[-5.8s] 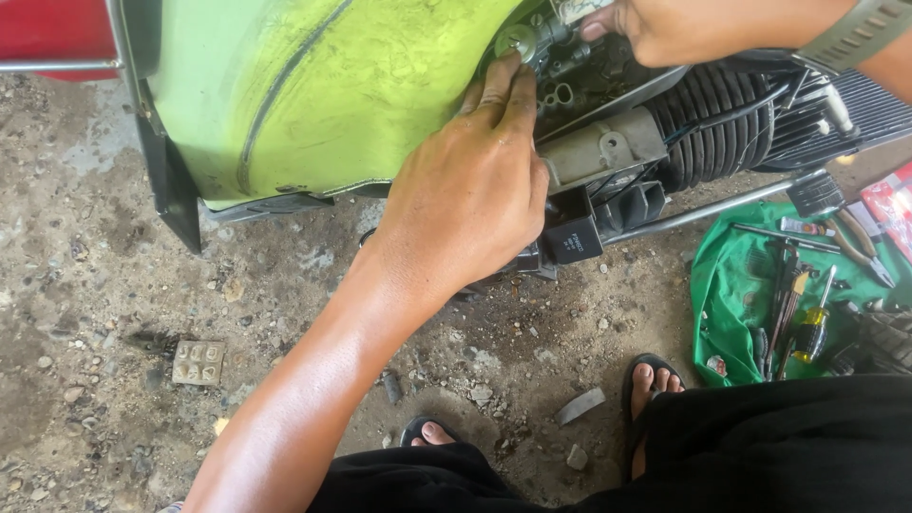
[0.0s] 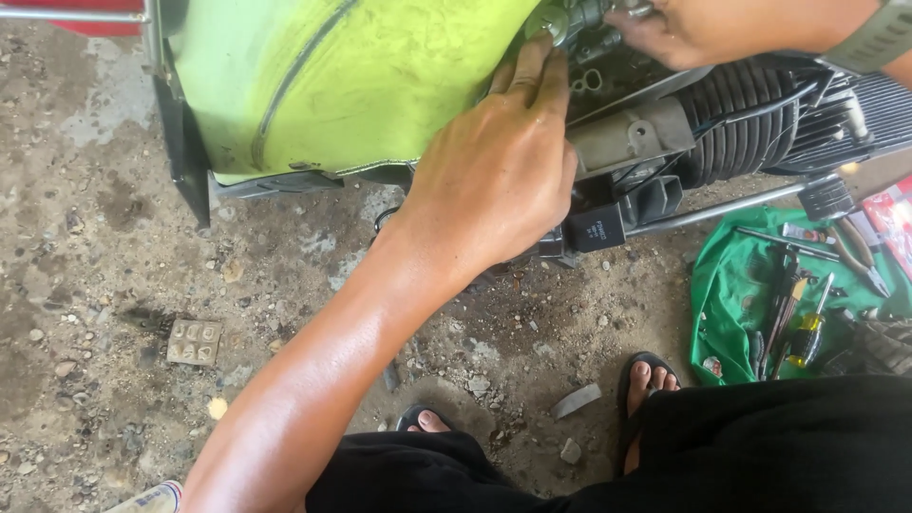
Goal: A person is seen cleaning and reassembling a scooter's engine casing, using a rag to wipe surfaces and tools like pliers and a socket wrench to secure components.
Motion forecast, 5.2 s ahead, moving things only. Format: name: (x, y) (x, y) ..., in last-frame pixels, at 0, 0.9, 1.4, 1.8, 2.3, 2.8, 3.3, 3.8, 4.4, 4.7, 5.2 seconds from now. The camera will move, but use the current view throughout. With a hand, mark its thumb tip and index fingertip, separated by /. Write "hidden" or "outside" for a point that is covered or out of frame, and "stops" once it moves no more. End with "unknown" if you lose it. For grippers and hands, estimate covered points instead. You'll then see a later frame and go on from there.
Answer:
right hand: (644, 4)/(619, 2) (618, 16)/outside (622, 5)/(606, 2) (623, 13)/(612, 4) (626, 11)/(609, 4) (621, 5)/outside (624, 17)/(608, 3) (618, 14)/(608, 8) (623, 19)/(618, 22) (621, 16)/(617, 12) (619, 17)/outside

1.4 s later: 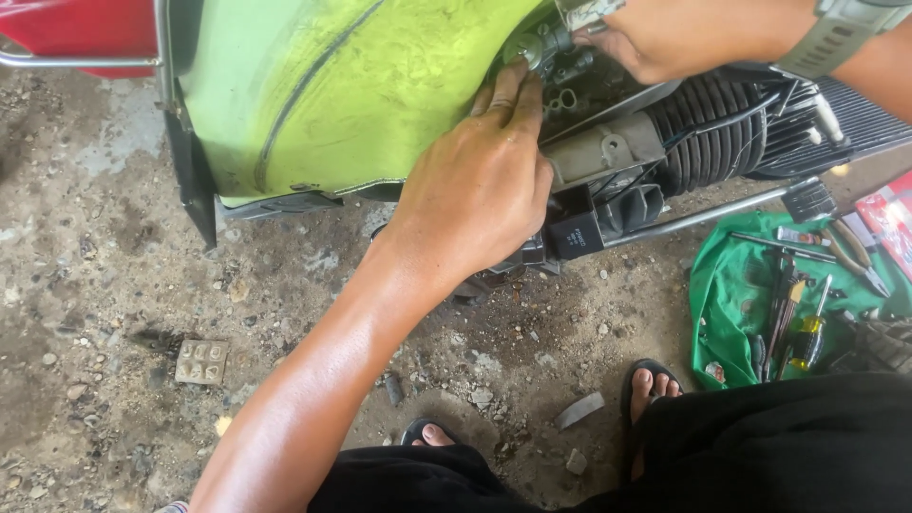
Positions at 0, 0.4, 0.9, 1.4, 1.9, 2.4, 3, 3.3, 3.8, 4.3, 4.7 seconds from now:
right hand: (597, 33)/(583, 31) (598, 41)/(587, 33) (601, 39)/(585, 33) (596, 34)/(592, 28) (599, 44)/(584, 32) (593, 42)/(584, 36) (599, 46)/(594, 49) (596, 44)/(593, 40) (596, 44)/(582, 29) (599, 46)/(598, 43) (607, 45)/(618, 46)

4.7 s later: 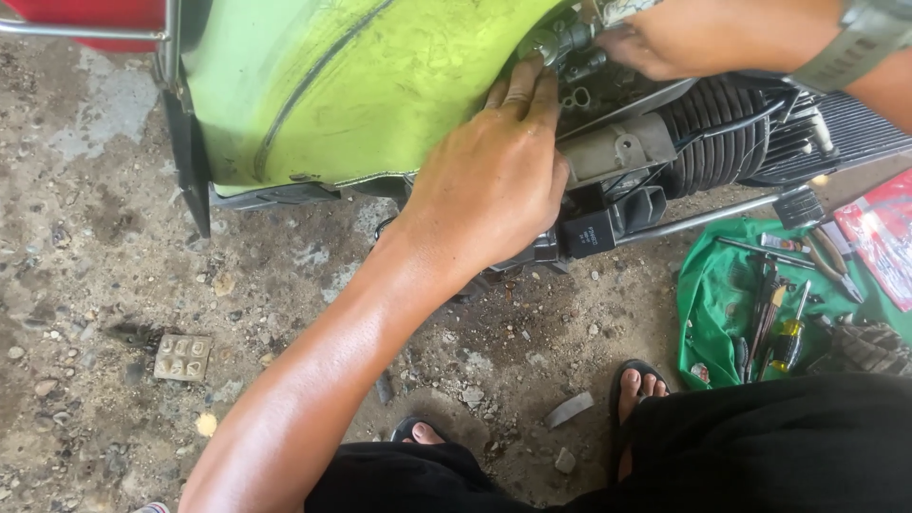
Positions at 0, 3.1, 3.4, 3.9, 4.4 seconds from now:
fuel hose with round metal fitting: (573, 33) hidden (628, 21) (637, 13) outside
left hand: (540, 149)/(532, 74) (584, 34)/(588, 12) (612, 44)/(637, 19) (623, 23)/outside outside
right hand: (615, 40)/(625, 42) (715, 82)/(676, 45) (778, 300)/(757, 270) (859, 237)/(869, 219) (792, 125)/(785, 125)

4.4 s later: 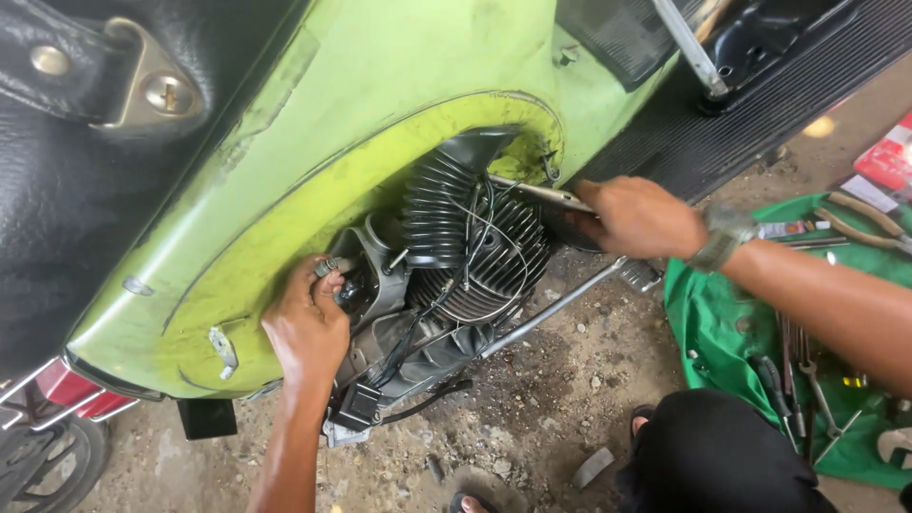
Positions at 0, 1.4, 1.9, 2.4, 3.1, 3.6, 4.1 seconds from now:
silver locking pliers: (553, 197) (561, 171) (572, 160) (572, 166) (544, 188) (552, 195) (554, 196)
fuel hose with round metal fitting: (329, 265) (328, 240) (331, 240) (325, 247) (329, 258) (335, 259) (325, 260)
left hand: (330, 268)/(327, 262) (314, 262)/(316, 246) (319, 271)/(316, 248) (326, 276)/(307, 241) (341, 260)/(330, 254) (345, 258)/(334, 255) (324, 271)/(319, 255)
right hand: (576, 222)/(588, 211) (578, 195)/(604, 201) (586, 190)/(614, 204) (583, 197)/(610, 212) (567, 204)/(587, 193) (589, 218)/(614, 211) (584, 217)/(594, 206)

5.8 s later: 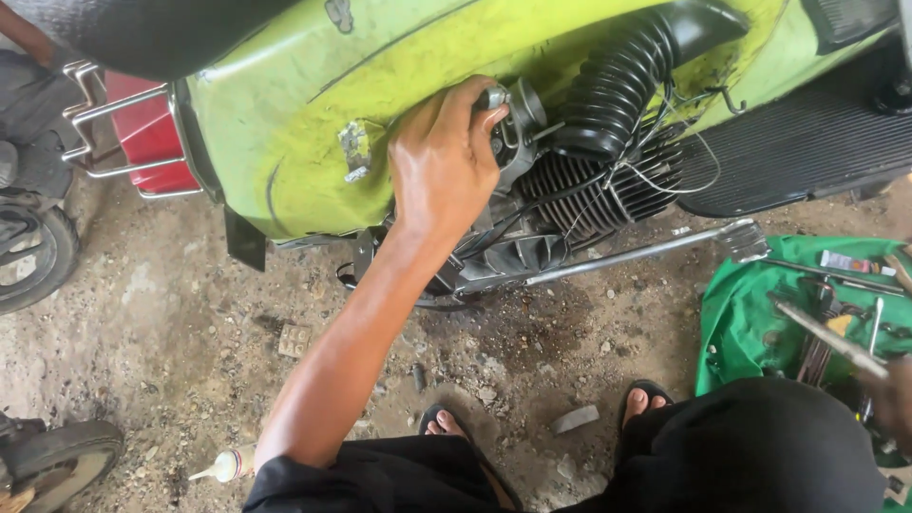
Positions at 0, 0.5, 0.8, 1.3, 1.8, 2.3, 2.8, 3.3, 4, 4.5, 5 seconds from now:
silver locking pliers: (836, 342) (794, 359) (765, 371) stops
fuel hose with round metal fitting: (493, 97) (494, 114) (494, 113) (473, 118) (466, 129) (440, 135) (450, 134) (448, 137) (461, 123) (489, 118) (450, 118)
left hand: (485, 109)/(484, 82) (502, 124)/(489, 92) (497, 123)/(485, 89) (457, 125)/(442, 87) (313, 255)/(309, 235) (274, 292)/(274, 280) (352, 319)/(356, 308) (343, 248)/(344, 243) (320, 219)/(335, 203) (341, 231)/(355, 213) (347, 215)/(357, 195)

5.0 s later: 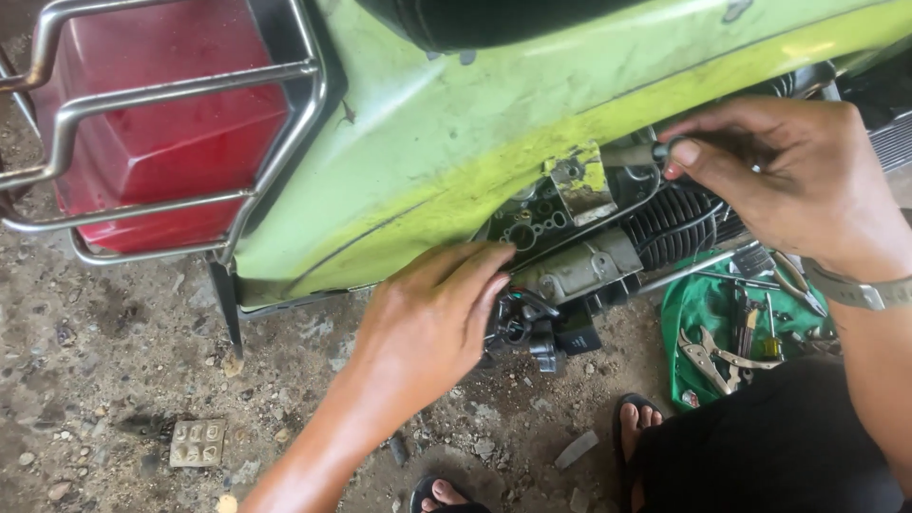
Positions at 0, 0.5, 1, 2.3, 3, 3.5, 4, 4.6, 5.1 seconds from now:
fuel hose with round metal fitting: (644, 154) (672, 150) (682, 149) (664, 148) (665, 145) (669, 147) (672, 151) stops
left hand: (498, 271)/(508, 244) (629, 198)/(642, 130) (629, 171)/(660, 125) (616, 179)/(647, 137) (610, 182)/(653, 143) (625, 178)/(664, 146) stops
right hand: (680, 155)/(672, 129) (688, 162)/(671, 135) (726, 173)/(703, 137) (684, 159)/(685, 131) (682, 161)/(696, 132) (684, 164)/(704, 151) (688, 169)/(713, 158) (689, 184)/(698, 147) (682, 172)/(709, 163)

